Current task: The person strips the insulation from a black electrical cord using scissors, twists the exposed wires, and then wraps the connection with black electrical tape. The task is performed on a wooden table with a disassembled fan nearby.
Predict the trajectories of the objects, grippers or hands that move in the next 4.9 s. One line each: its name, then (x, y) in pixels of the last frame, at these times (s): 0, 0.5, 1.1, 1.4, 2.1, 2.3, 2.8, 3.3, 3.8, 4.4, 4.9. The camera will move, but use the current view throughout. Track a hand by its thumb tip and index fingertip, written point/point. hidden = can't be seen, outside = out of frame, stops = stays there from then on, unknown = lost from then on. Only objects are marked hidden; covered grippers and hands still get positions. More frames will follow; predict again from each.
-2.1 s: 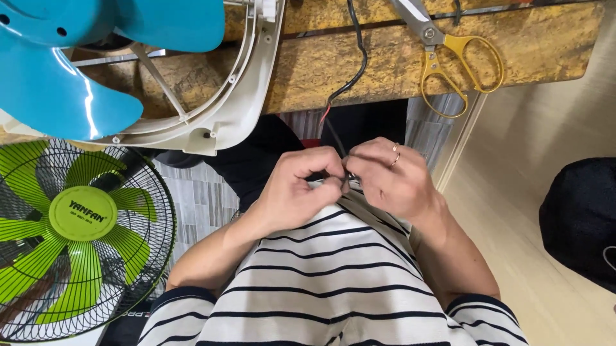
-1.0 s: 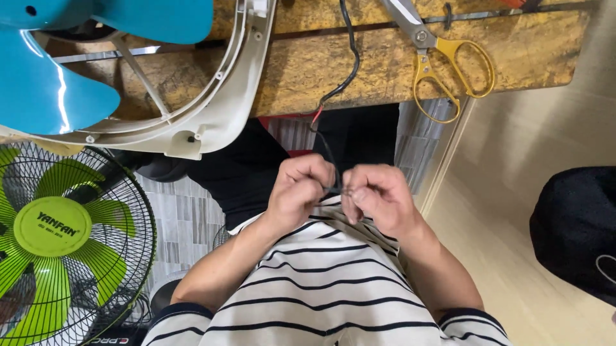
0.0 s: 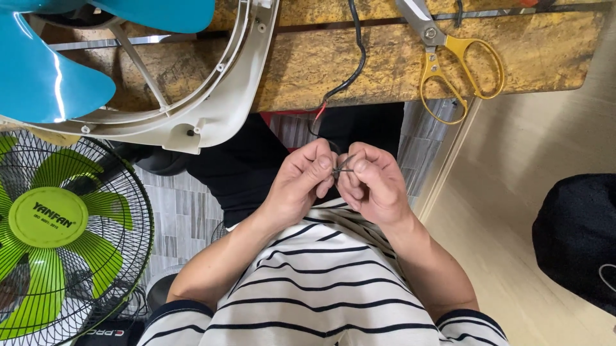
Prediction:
yellow-handled scissors: (435, 40) (435, 40) (435, 40) (435, 40) (435, 40) (435, 40) (435, 40) (435, 40) (435, 40) (445, 59) (421, 185)
long black electrical cord: (337, 159) (281, 186) (324, 222) (353, 210) (426, 113) (429, 90) (440, 118) (361, 163) (370, 146) (410, 176) (396, 184)
left hand: (328, 155)/(325, 178) (122, 247)/(150, 255) (107, 324)/(108, 330) (31, 297)/(35, 324) (290, 236)/(275, 244) (327, 216)/(313, 223) (318, 227)/(305, 233) (344, 166)/(353, 179) (375, 150)/(378, 151) (373, 147)/(370, 134) (374, 167)/(377, 175)
right hand: (355, 160)/(359, 182) (345, 133)/(337, 110) (370, 178)/(369, 183) (435, 189)/(447, 189) (460, 179)/(476, 149) (464, 175)/(498, 141) (341, 242)/(353, 197) (371, 171)/(367, 172) (376, 157)/(373, 156) (451, 110)/(476, 55) (425, 253)/(413, 170)

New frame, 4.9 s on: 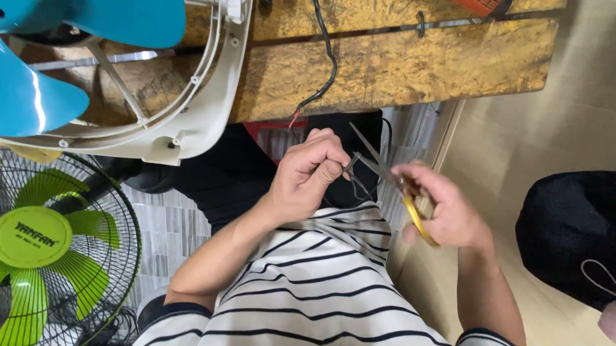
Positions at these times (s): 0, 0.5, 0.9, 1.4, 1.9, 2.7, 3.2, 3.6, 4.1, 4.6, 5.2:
yellow-handled scissors: (397, 183) (387, 196) (413, 156) (434, 113) (480, 110) (469, 144) (459, 141) (418, 145) (410, 132) (383, 151) (451, 135)
long black electrical cord: (364, 181) (387, 152) (378, 175) (401, 162) (383, 145) (381, 140) (373, 165) (355, 141) (366, 134) (348, 152) (357, 152)
left hand: (340, 164)/(347, 173) (360, 181)/(354, 190) (384, 130)/(377, 150) (393, 83)/(396, 95) (372, 141)/(375, 132) (379, 139)/(373, 142) (357, 133)/(360, 153) (345, 113)/(357, 126) (361, 130)/(363, 132) (344, 139)/(345, 148) (329, 136)/(338, 145)
right hand: (404, 250)/(391, 170) (402, 248)/(373, 183) (408, 190)/(397, 157) (429, 137)/(416, 118) (416, 140)/(439, 106) (396, 140)/(434, 128) (390, 146)/(423, 127) (363, 141)/(393, 126) (366, 130)/(394, 112) (353, 141)/(358, 140) (380, 149)/(415, 122)

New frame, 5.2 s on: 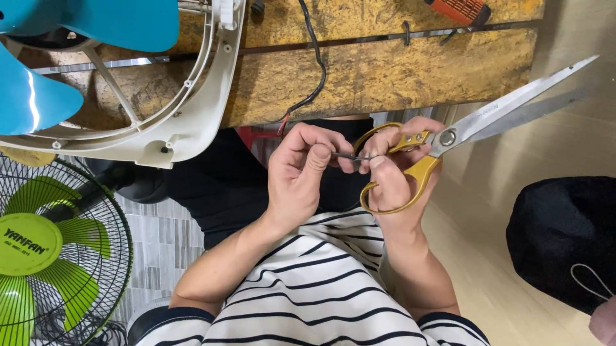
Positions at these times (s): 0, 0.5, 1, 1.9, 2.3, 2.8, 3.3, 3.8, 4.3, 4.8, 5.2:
yellow-handled scissors: (443, 141) (436, 148) (393, 177) (408, 117) (394, 41) stops
long black electrical cord: (352, 158) (352, 156) (378, 180) (393, 183) (349, 173) (303, 193) (340, 253) outside (173, 301) stops
black fan cable with red wire tip: (321, 62) (321, 62) (321, 62) (321, 62) (321, 62) (321, 62) (321, 62) (321, 62) (321, 62) (321, 62) (337, 40)
small black rubber grommet: (257, 7) (257, 7) (257, 7) (257, 7) (257, 7) (257, 7) hidden hidden hidden (236, 178) (223, 184)
left hand: (326, 142)/(335, 152) (348, 156)/(345, 154) (354, 136)/(362, 145) (348, 128)/(343, 125) (332, 184)/(331, 183) (303, 189)/(297, 195) (270, 86)/(272, 36) (276, 3)/outside (282, 15)/outside (233, 181)/(233, 165) (226, 190)/(216, 160)
right hand: (375, 156)/(409, 129) (370, 152)/(402, 133) (363, 228)/(393, 163) (390, 149)/(418, 116) (371, 126)/(373, 100) (335, 176)/(331, 180) (364, 191)/(363, 184) (469, 161)/(462, 167) (308, 262)/(303, 263) (297, 230)/(285, 223) (242, 132)/(236, 122)

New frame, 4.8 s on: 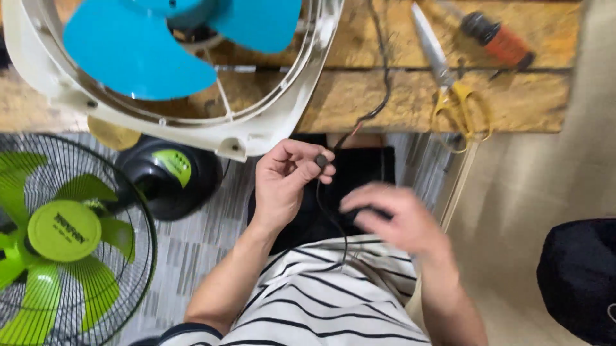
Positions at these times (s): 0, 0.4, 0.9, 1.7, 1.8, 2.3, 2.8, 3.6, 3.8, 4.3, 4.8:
black fan cable with red wire tip: (387, 75) (408, 71) (419, 66) (387, 95) (388, 92) (379, 92) (390, 53) (401, 25) (401, 29) stops
small black rubber grommet: (321, 161) (311, 163) (318, 151) hidden hidden hidden hidden (360, 87) (361, 85) (369, 86) (382, 90)
left hand: (319, 162)/(318, 150) (313, 168)/(306, 144) (314, 155)/(321, 144) (322, 156)/(336, 158) (320, 154)/(341, 159) (327, 146)/(328, 157) (353, 113)/(346, 130) (344, 74)/(365, 84) (350, 81)/(367, 78) (367, 90)/(374, 81) (386, 97)/(382, 81)
right hand: (358, 217)/(347, 211) (338, 122)/(331, 115) (374, 106)/(363, 106) (352, 149)/(348, 151) (348, 145)/(342, 152) (339, 134)/(336, 149) (365, 119)/(366, 120) (396, 88)/(395, 92) (393, 87)/(392, 89) (393, 83)/(394, 87) (400, 87)/(398, 91)

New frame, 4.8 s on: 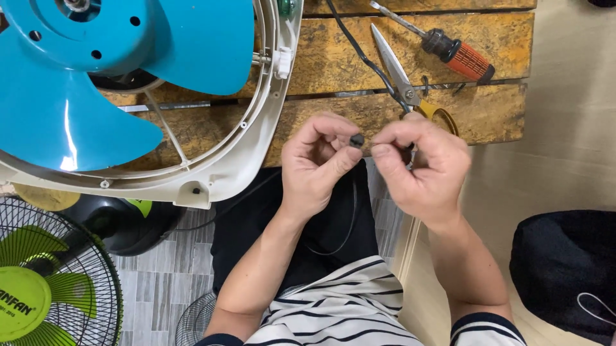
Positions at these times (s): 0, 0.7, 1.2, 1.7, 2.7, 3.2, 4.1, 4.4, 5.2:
black fan cable with red wire tip: (368, 62) (357, 64) (351, 54) (349, 54) (341, 60) (342, 61) (335, 67) stops
small black rubber grommet: (356, 140) (343, 112) (340, 94) (349, 94) (348, 103) (353, 103) (361, 109) (360, 114) (346, 121)
left hand: (361, 147)/(354, 126) (343, 116)/(342, 99) (335, 90)/(345, 84) (351, 94)/(344, 90) (351, 107)/(348, 94) (350, 103)/(356, 91) (369, 104)/(373, 92) (369, 107)/(371, 96) (355, 121)/(353, 105)
right hand: (376, 138)/(374, 142) (372, 116)/(369, 116) (397, 104)/(392, 108) (397, 108)/(392, 110) (399, 108)/(395, 110) (381, 117)/(380, 120) (373, 114)/(373, 116) (366, 118)/(368, 121) (364, 118)/(356, 121)

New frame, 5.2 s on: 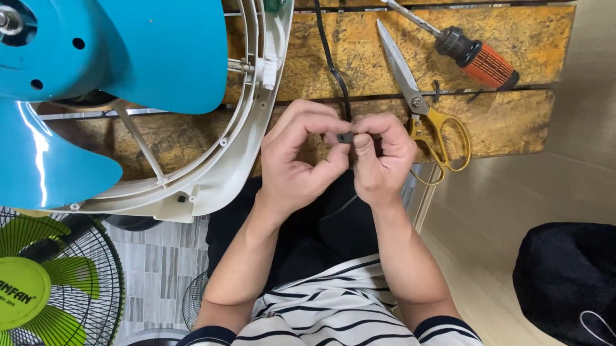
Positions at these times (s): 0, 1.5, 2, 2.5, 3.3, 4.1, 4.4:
black fan cable with red wire tip: (333, 69) (360, 76) (371, 64) (370, 63) (365, 60) (352, 74) (352, 72)
small black rubber grommet: (345, 137) (334, 127) (333, 123) (342, 132) (354, 129) (346, 144) (348, 143)
left hand: (353, 142)/(351, 125) (323, 131)/(340, 113) (325, 122)/(338, 117) (333, 132)/(344, 124) (350, 136)/(340, 130) (339, 141)/(332, 137) (341, 142)/(333, 138)
right hand: (365, 134)/(358, 133) (384, 155)/(397, 156) (364, 144)/(375, 150) (359, 140)/(370, 144) (362, 138)/(369, 135) (367, 161)/(370, 157) (367, 161)/(371, 161)

